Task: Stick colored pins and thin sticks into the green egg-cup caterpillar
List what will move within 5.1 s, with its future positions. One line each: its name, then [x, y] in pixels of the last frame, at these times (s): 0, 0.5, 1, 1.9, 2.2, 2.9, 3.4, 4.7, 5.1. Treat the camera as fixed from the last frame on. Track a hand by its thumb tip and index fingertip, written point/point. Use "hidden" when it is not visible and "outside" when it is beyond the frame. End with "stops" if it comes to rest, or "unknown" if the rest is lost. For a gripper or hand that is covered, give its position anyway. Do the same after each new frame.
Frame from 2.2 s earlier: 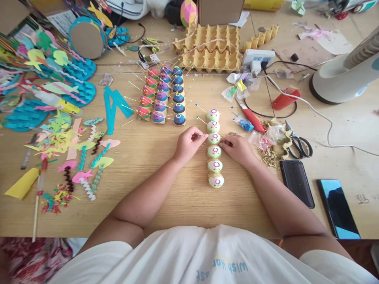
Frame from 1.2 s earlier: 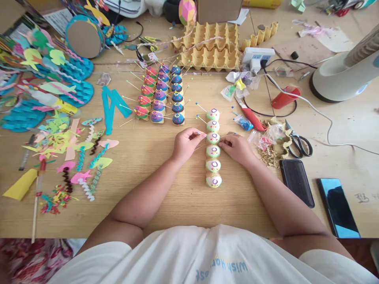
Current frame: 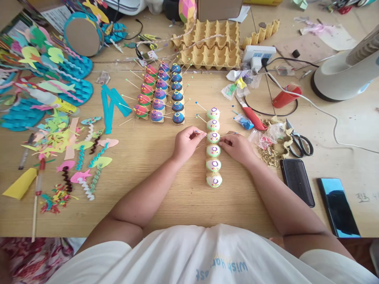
left hand: [205, 133]/[204, 135] [205, 134]/[204, 136] [205, 134]/[204, 136] [206, 135]/[204, 133] [207, 136]/[204, 133] [206, 134]/[202, 136] [206, 134]/[202, 136] [198, 137]/[196, 127] [185, 129]/[181, 126]
right hand: [219, 143]/[220, 146] [220, 143]/[220, 146] [220, 142]/[219, 145] [221, 142]/[219, 144] [220, 143]/[218, 143] [221, 143]/[218, 144] [220, 143]/[220, 145] [229, 142]/[229, 137] [248, 135]/[257, 127]

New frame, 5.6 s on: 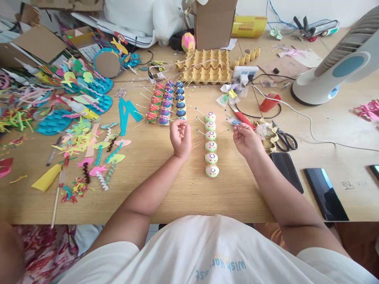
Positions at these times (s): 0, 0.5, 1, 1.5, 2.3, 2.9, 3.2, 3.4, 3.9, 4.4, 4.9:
left hand: [189, 123]/[185, 123] [198, 140]/[200, 140] [219, 149]/[219, 146] [213, 148]/[213, 147] [213, 151]/[213, 150] [210, 145]/[211, 145] [208, 144]/[208, 143] [202, 139]/[199, 139] [193, 140]/[194, 141] [191, 141]/[193, 143] [188, 137]/[186, 137]
right hand: [235, 128]/[242, 125] [235, 128]/[240, 132] [220, 140]/[223, 137] [217, 146]/[216, 150] [215, 148]/[215, 151] [220, 143]/[221, 148] [223, 141]/[222, 147] [221, 141]/[223, 146] [231, 133]/[232, 141] [225, 137]/[227, 142] [229, 136]/[227, 142]

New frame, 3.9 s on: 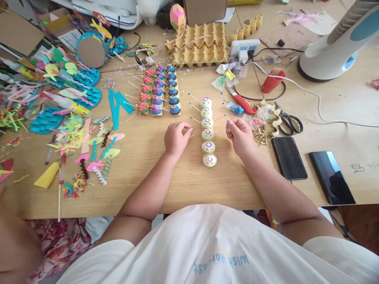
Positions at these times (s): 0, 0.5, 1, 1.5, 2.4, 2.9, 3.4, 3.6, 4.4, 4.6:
thin wooden stick: [195, 133] [195, 133] [195, 133] [195, 133] [196, 133] [195, 133] [196, 130] [203, 133] [209, 134] [209, 134]
left hand: [189, 129]/[190, 130] [187, 131]/[190, 132] [183, 126]/[181, 127] [188, 132]/[190, 134] [190, 135]/[193, 137] [188, 135]/[191, 137] [189, 134]/[192, 136] [198, 137]/[200, 140] [204, 139]/[205, 140] [204, 138]/[205, 140]
right hand: [227, 117]/[230, 127] [221, 122]/[224, 128] [226, 120]/[224, 129] [218, 125]/[222, 129] [225, 123]/[223, 129] [225, 123]/[226, 134] [222, 124]/[222, 130] [220, 126]/[219, 131] [215, 131]/[213, 135] [217, 129]/[212, 135]

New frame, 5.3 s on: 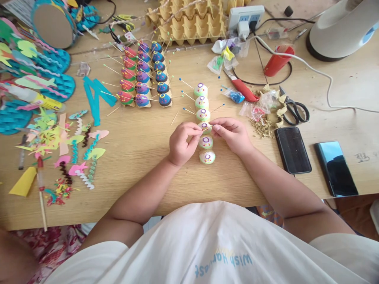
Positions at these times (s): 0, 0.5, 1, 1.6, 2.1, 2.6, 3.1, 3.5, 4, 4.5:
small blue bead: [211, 123] [211, 123] [211, 127] [218, 123] [212, 123] [211, 126] [210, 126] [210, 127] [209, 129] [208, 130]
right hand: [213, 126]/[209, 125] [215, 124]/[208, 125] [213, 126]/[211, 128] [216, 123]/[221, 125] [214, 123]/[211, 124] [213, 127]/[210, 127] [215, 126]/[210, 127] [213, 126]/[211, 128] [211, 128]/[210, 130] [207, 134]/[210, 131]

